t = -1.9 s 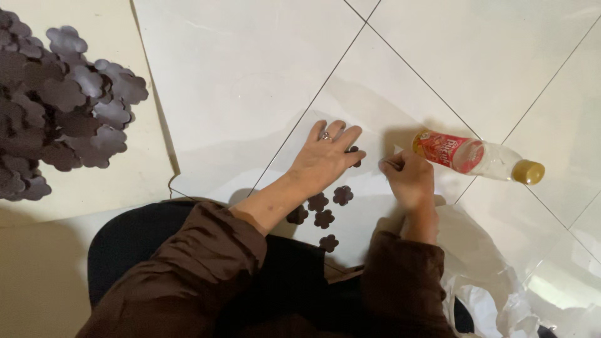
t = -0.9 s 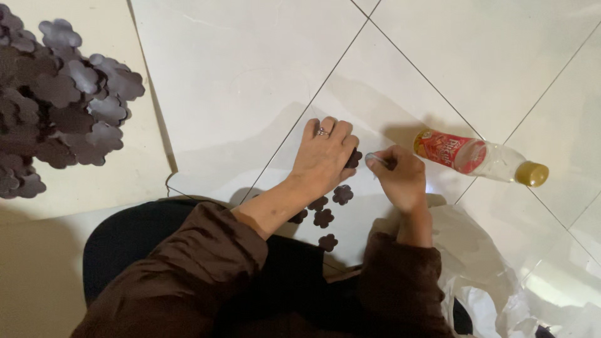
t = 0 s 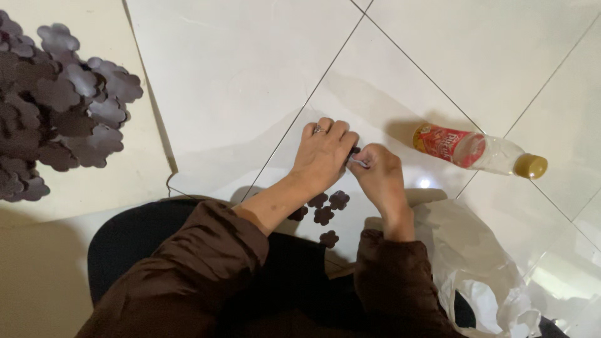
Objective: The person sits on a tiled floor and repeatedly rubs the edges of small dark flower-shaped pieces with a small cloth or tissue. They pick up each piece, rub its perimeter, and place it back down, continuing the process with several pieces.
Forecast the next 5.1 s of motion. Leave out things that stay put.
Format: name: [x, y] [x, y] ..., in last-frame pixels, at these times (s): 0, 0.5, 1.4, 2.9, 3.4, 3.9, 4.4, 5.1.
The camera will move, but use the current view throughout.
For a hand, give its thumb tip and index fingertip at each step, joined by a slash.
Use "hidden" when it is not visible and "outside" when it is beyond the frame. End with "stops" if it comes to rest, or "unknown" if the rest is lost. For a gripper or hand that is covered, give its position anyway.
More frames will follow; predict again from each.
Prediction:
dark brown flower-shaped piece: [353, 154] [365, 151] [352, 150] stops
small grey cloth: [357, 161] [402, 147] [358, 157] [357, 154] [355, 151] [359, 155] [363, 151] [392, 149]
left hand: [341, 156]/[351, 144] [354, 144]/[359, 146] [338, 150]/[344, 150] [340, 153]/[340, 149] [340, 149]/[339, 147] [338, 155]/[340, 147] [339, 152]/[346, 141] [341, 144]/[348, 138]
right hand: [350, 163]/[359, 161] [391, 151]/[399, 150] [350, 156]/[356, 156] [349, 151]/[355, 147] [348, 148]/[352, 142] [353, 151]/[359, 152] [356, 150]/[363, 151] [382, 148]/[390, 148]

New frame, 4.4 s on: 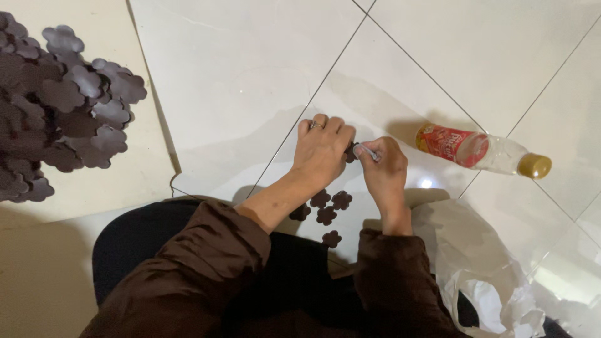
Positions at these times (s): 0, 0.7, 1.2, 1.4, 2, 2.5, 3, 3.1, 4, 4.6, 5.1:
dark brown flower-shaped piece: [351, 152] [351, 148] [351, 148] [351, 148] [348, 150] [347, 153] [348, 150] [347, 151] [347, 150] [339, 129] [382, 244]
small grey cloth: [365, 151] [394, 148] [361, 151] [362, 152] [383, 149] [360, 153] [352, 164] [357, 159] [363, 152] [395, 171] [401, 176]
left hand: [341, 152]/[348, 141] [343, 144]/[350, 138] [342, 147]/[351, 136] [341, 149]/[350, 137] [345, 158]/[342, 141] [339, 153]/[350, 140] [339, 151]/[347, 141] [339, 150]/[346, 142] [340, 148]/[352, 141] [348, 129]/[356, 127] [371, 241]/[377, 238]
right hand: [358, 150]/[365, 151] [384, 148]/[392, 148] [354, 148]/[361, 148] [353, 151]/[361, 152] [374, 147]/[381, 147] [353, 152]/[359, 153] [345, 162]/[351, 161] [349, 160]/[356, 159] [355, 150]/[363, 149] [402, 159]/[402, 154] [415, 154]/[410, 150]

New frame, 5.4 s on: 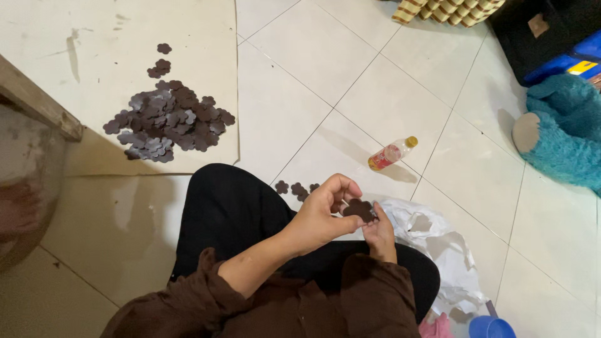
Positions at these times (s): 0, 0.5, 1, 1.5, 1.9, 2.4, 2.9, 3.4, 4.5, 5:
dark brown flower-shaped piece: [359, 211] [363, 215] [361, 213] [363, 212] [329, 170] [315, 183] [321, 197] [323, 201] stops
small grey cloth: [374, 215] hidden hidden hidden [370, 210] [347, 196] [327, 196] [331, 204] [342, 216] [338, 202]
left hand: [360, 223]/[359, 201] [363, 220]/[373, 208] [350, 206]/[372, 195] [348, 208]/[373, 199] [324, 169]/[332, 162] [319, 176]/[320, 174] [321, 189]/[322, 182] [319, 193]/[322, 190] [320, 197]/[322, 197] [322, 197]/[324, 196]
right hand: [376, 189]/[369, 189] [362, 191]/[354, 192] [355, 198]/[351, 199] [357, 194]/[355, 196] [371, 190]/[370, 192] [344, 181]/[345, 181] [323, 193]/[325, 190] [328, 205]/[331, 203] [335, 214]/[338, 215] [331, 199]/[335, 199]

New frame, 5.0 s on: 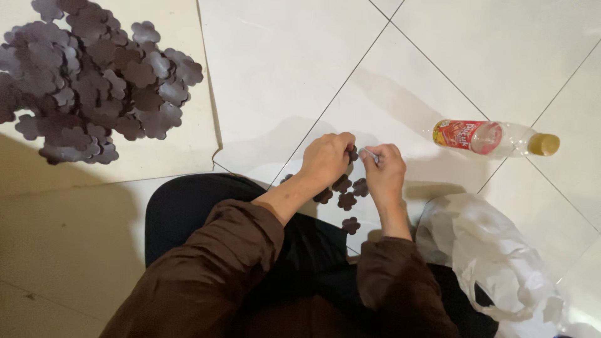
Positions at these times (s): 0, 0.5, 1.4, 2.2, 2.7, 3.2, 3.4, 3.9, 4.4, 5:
dark brown flower-shaped piece: [352, 153] [352, 155] [352, 154] [353, 154] [353, 155] [352, 149] [339, 120] hidden hidden hidden
small grey cloth: [369, 155] [362, 163] [361, 162] [371, 159] [363, 162] [401, 154] [432, 160] [359, 197] outside [370, 223]
left hand: [347, 147]/[350, 146] [348, 149]/[351, 147] [349, 150]/[350, 142] [348, 149]/[350, 141] [347, 149]/[350, 140] [350, 143]/[352, 130] [337, 112]/[338, 99] [86, 37]/[61, 20] [88, 75]/[68, 51] [287, 113]/[292, 91]
right hand: [360, 149]/[365, 149] [357, 154]/[363, 153] [357, 156]/[360, 156] [360, 152]/[366, 152] [357, 155]/[362, 156] [401, 146]/[403, 144] [429, 155]/[431, 153] [377, 228]/[370, 222] outside outside

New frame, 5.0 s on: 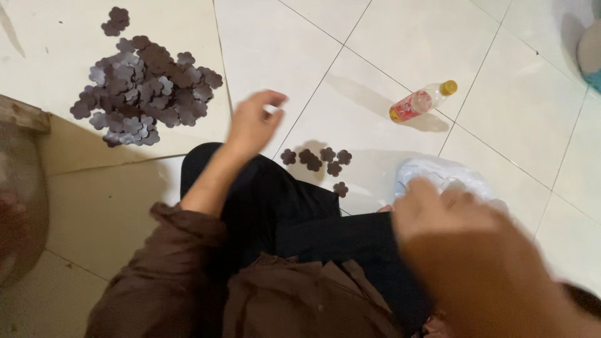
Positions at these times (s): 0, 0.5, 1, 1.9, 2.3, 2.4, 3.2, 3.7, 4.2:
dark brown flower-shaped piece: [340, 190] [340, 190] [340, 190] [355, 162] [352, 137] [349, 140] [350, 144] stops
small grey cloth: [354, 180] [375, 149] [367, 159] [382, 159] [369, 164] [366, 166] [363, 177] [365, 173] [364, 170]
left hand: [284, 112]/[286, 97] [338, 169]/[340, 154] [338, 218]/[356, 202] [352, 191]/[354, 191] [343, 167]/[348, 164] [339, 179]/[343, 171] [338, 191]/[347, 166] [338, 192]/[342, 171] [336, 196]/[346, 166]
right hand: [416, 216]/[412, 208] [366, 148]/[372, 144] [362, 159]/[367, 156] [377, 159]/[383, 158] [368, 165]/[372, 164] [362, 166]/[367, 164] [359, 175]/[363, 174] [360, 171]/[365, 172] [359, 169]/[365, 169]

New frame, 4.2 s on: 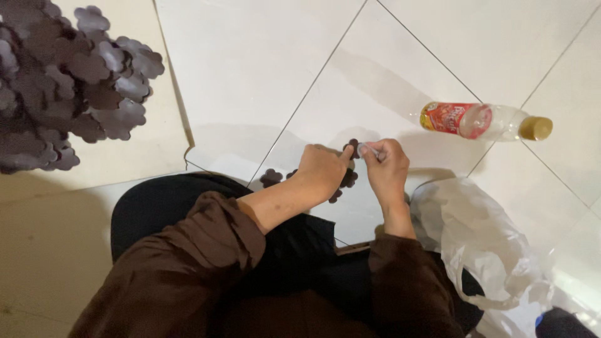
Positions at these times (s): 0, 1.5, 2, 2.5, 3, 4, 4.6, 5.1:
small grey cloth: [368, 150] [364, 145] [367, 151] [368, 146] [375, 158] [367, 161] [380, 144] [359, 146]
left hand: [331, 183]/[347, 146] [334, 190]/[349, 146] [330, 192]/[348, 144] [332, 189]/[349, 147] [329, 193]/[348, 143] [337, 182]/[350, 146] [325, 190]/[355, 145] [322, 195]/[346, 152]
right hand: [363, 149]/[370, 150] [360, 144]/[363, 141] [360, 146]/[366, 146] [367, 141]/[371, 140] [367, 155]/[375, 154] [365, 156]/[369, 156] [370, 148]/[376, 147] [353, 146]/[356, 144]

